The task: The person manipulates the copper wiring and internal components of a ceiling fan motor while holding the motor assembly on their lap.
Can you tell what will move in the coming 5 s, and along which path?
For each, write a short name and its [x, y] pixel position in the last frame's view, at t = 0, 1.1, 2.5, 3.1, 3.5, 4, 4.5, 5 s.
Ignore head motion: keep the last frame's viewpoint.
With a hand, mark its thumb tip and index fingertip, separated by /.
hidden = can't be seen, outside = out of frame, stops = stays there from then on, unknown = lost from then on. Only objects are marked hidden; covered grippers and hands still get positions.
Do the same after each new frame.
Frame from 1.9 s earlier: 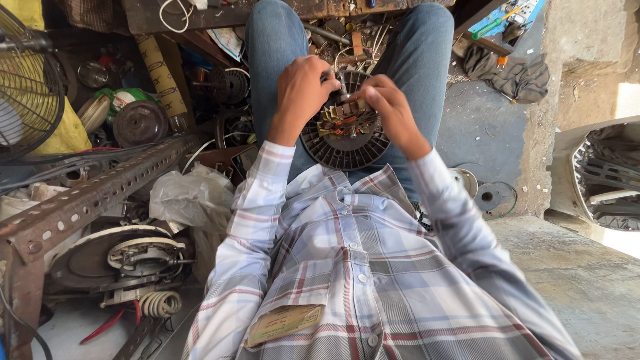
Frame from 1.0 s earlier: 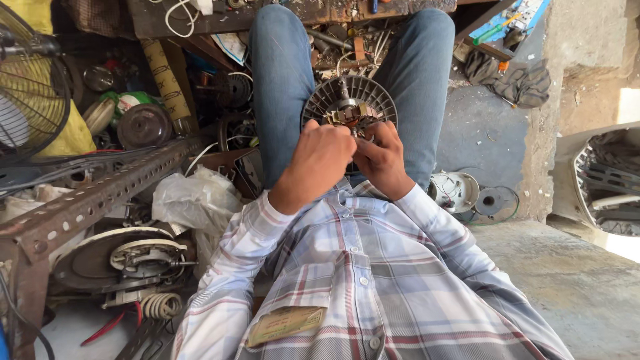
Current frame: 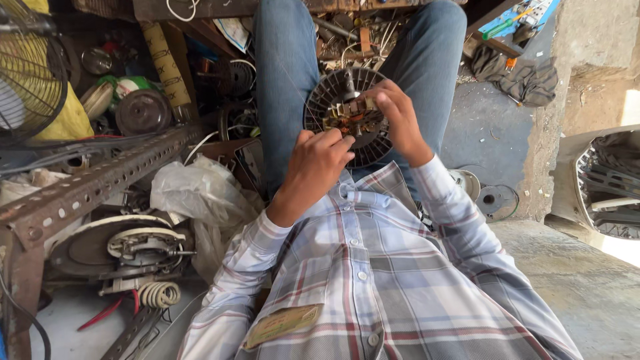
thin copper wire: hidden [287, 97] hidden hidden hidden [271, 69] [281, 80] [284, 81]
left hand: [355, 156]/[354, 142] [345, 146]/[342, 139] [347, 85]/[334, 86] [349, 142]/[348, 145] [349, 68]/[340, 68] [343, 122]/[335, 121] [345, 152]/[343, 152] [352, 73]/[342, 74]
right hand: [380, 96]/[362, 99] [365, 117]/[363, 97] [375, 83]/[358, 101] [353, 149]/[358, 142] [373, 110]/[377, 112] [374, 88]/[357, 109] [350, 150]/[346, 137] [380, 108]/[381, 112]

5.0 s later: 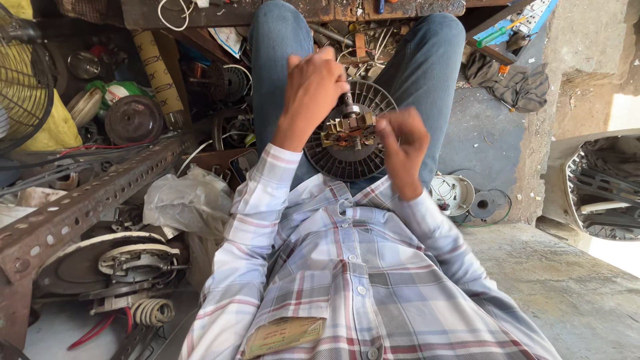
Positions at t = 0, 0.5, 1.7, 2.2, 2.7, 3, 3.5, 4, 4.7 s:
thin copper wire: [282, 95] [285, 97] hidden [283, 94] hidden hidden hidden [287, 67] [290, 67]
left hand: [349, 85]/[339, 86] [358, 173]/[352, 166] [333, 129]/[321, 132] [350, 175]/[346, 171] [366, 90]/[359, 90] [340, 93]/[330, 93] [329, 87]/[322, 87] [330, 81]/[322, 84] [329, 78]/[323, 82]
right hand: [379, 122]/[379, 125] [374, 114]/[368, 110] [352, 103]/[339, 115] [357, 158]/[347, 145] [357, 139]/[363, 137] [357, 150]/[355, 136] [355, 150]/[357, 137] [361, 144]/[366, 141] [354, 140]/[385, 115]

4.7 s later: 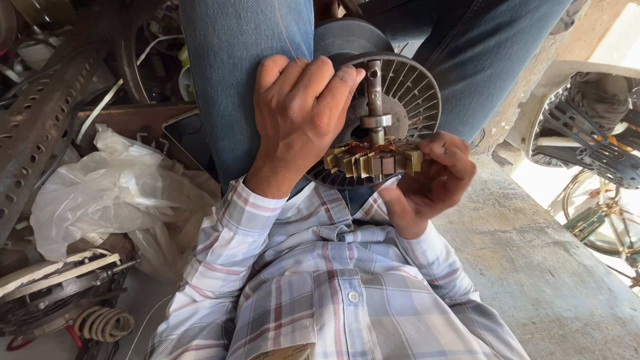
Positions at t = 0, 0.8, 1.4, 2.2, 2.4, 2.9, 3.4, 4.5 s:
fan motor stator with shaft: [375, 159] [373, 160] [381, 174] [392, 199] [395, 211] [397, 193] [409, 190] [407, 178]
thin copper wire: [284, 30] [288, 31] [291, 163] [301, 115] [304, 102] hidden hidden hidden
left hand: [359, 69]/[346, 75] [363, 70]/[348, 72] [385, 243]/[380, 233] [392, 142]/[382, 140] [370, 161]/[354, 156] [392, 197]/[374, 193] [398, 251]/[389, 250] [408, 250]/[398, 251]
right hand: [384, 187]/[437, 155] [393, 182]/[429, 140] [430, 142]/[390, 148] [420, 200]/[420, 190] [450, 177]/[410, 172] [455, 164]/[413, 161] [392, 222]/[400, 220] [395, 222]/[398, 220]

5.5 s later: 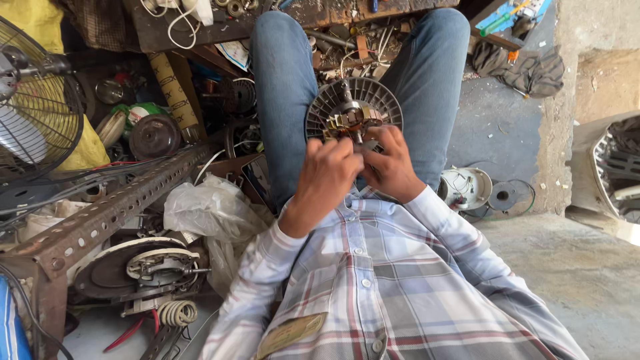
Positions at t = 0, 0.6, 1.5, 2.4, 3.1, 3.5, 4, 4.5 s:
fan motor stator with shaft: [353, 120] [348, 127] [352, 129] [350, 126] [342, 124] [353, 126] [356, 121] [368, 119]
left hand: [360, 165]/[356, 167] [334, 85]/[323, 87] [309, 100]/[300, 108] [361, 87]/[352, 84] [337, 87]/[328, 87] [337, 118]/[327, 121] [345, 144]/[341, 149] [363, 100]/[357, 105]
right hand: [363, 152]/[358, 144] [367, 131]/[365, 129] [363, 93]/[352, 114] [363, 135]/[367, 129] [366, 127]/[368, 128] [364, 91]/[354, 104] [348, 158]/[351, 148] [359, 139]/[360, 134]

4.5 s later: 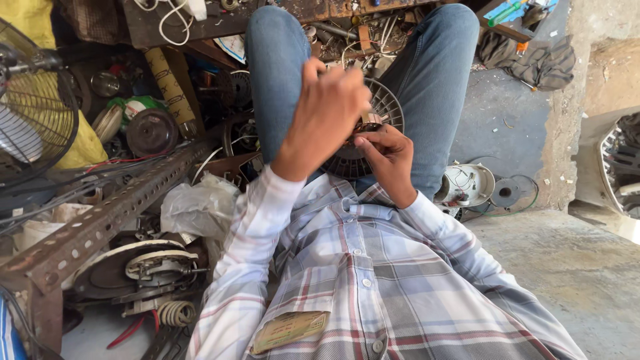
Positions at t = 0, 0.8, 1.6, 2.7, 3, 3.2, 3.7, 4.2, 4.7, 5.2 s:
fan motor stator with shaft: [366, 122] [338, 120] [374, 127] [356, 132] [359, 132] [355, 131] [355, 128] [351, 129] [348, 134] [348, 134]
left hand: [361, 105]/[354, 109] [314, 77]/[305, 82] [363, 140]/[360, 139] [343, 101]/[332, 105] [357, 155]/[348, 154] [347, 156]/[344, 151] [336, 120]/[332, 119] [319, 113]/[317, 112] [343, 156]/[341, 152] [343, 152]/[341, 148]
right hand: [357, 142]/[358, 137] [362, 93]/[348, 109] [370, 154]/[374, 150] [386, 110]/[362, 118] [386, 105]/[362, 122] [381, 120]/[358, 121] [379, 119]/[355, 121] [373, 122]/[351, 122] [371, 123]/[351, 125] [369, 119]/[350, 126]

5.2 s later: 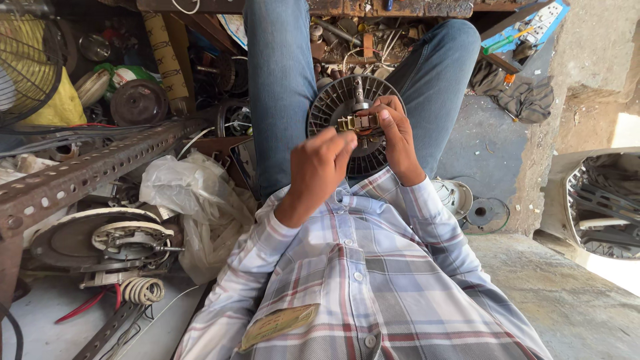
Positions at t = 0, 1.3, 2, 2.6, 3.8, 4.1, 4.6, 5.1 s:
fan motor stator with shaft: [360, 123] [360, 122] [357, 121] [357, 122] [353, 118] [375, 114] [359, 119] [362, 118]
thin copper wire: hidden hidden [264, 63] [265, 69] [288, 81] hidden hidden hidden
left hand: [356, 139]/[354, 135] [352, 148]/[352, 138] [348, 140]/[345, 134] [348, 138]/[347, 131] [357, 163]/[355, 153] [368, 125]/[367, 125] [352, 76]/[341, 77] [363, 166]/[360, 157]
right hand: [385, 110]/[363, 116] [384, 108]/[362, 114] [383, 102]/[361, 109] [378, 94]/[357, 106] [374, 129]/[371, 122] [365, 137]/[368, 134] [391, 93]/[373, 101] [373, 145]/[367, 136]

